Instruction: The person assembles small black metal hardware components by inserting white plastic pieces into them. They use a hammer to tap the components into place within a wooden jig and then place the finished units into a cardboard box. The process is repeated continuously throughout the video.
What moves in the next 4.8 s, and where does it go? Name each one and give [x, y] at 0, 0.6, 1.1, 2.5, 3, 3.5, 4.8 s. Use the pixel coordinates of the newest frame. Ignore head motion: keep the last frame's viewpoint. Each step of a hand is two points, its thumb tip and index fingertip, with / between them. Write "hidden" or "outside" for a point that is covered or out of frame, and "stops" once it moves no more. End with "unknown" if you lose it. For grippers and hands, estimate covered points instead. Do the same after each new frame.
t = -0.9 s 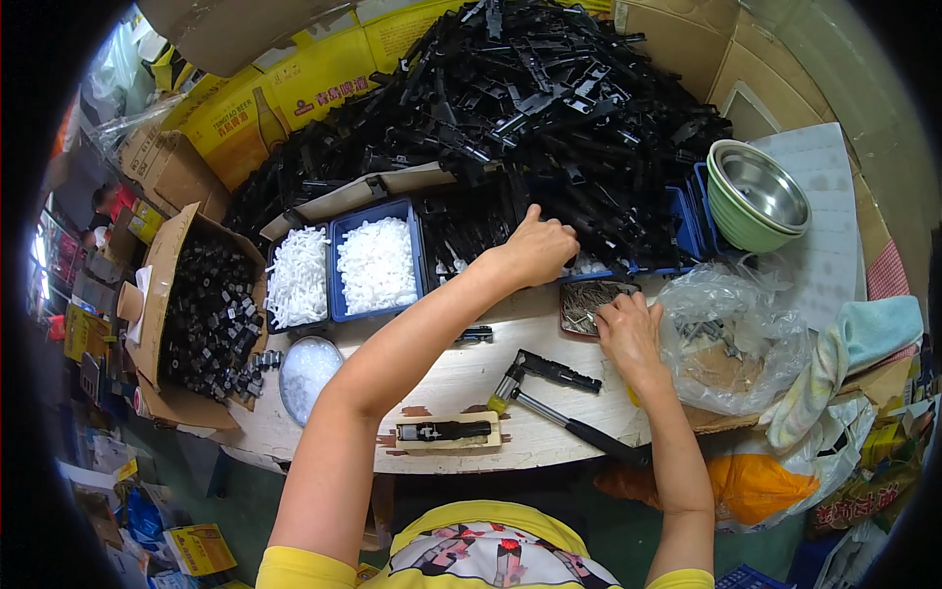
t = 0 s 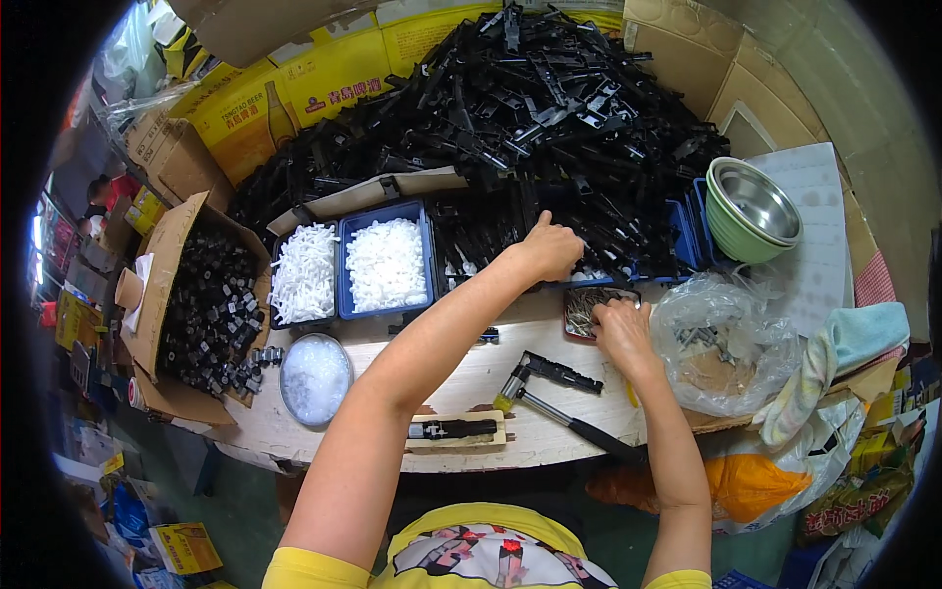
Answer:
small white plastic roller: hidden [571, 244] [491, 396] [449, 427] hidden hidden hidden
left hand: [557, 266]/[560, 265] [569, 248]/[565, 240] [478, 394]/[485, 384] [440, 434]/[439, 427] [451, 436]/[447, 433] [462, 434]/[460, 425] [286, 290]/[279, 282]
right hand: [596, 329]/[599, 323] [604, 321]/[602, 316] [520, 397]/[505, 389] [472, 430]/[469, 426] [472, 432]/[470, 429] [702, 342]/[705, 336] [732, 349]/[741, 333]

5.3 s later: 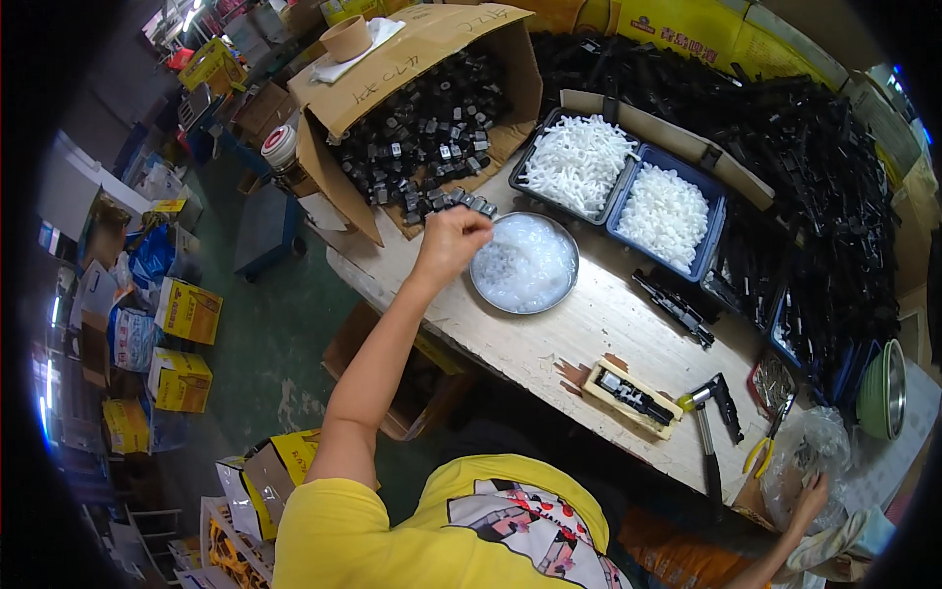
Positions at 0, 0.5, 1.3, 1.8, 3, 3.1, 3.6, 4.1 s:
white plastic rod: [490, 230] [482, 246] [625, 373] [626, 386] [631, 397] stops
metal coil spring: hidden [816, 459] [648, 394] [644, 404] [653, 411] stops
left hand: [487, 236]/[488, 226] [474, 240]/[476, 239] [620, 366]/[626, 362] [629, 381]/[635, 376] [623, 406]/[639, 378] [625, 406]/[638, 379] [623, 407]/[626, 402] [617, 405]/[624, 400]
right hand: [812, 477]/[818, 474] [812, 470]/[822, 461] [648, 411]/[655, 393] [652, 417]/[656, 403] [664, 418]/[666, 420] [664, 416]/[666, 418] [660, 414]/[669, 418] [716, 405]/[724, 393]

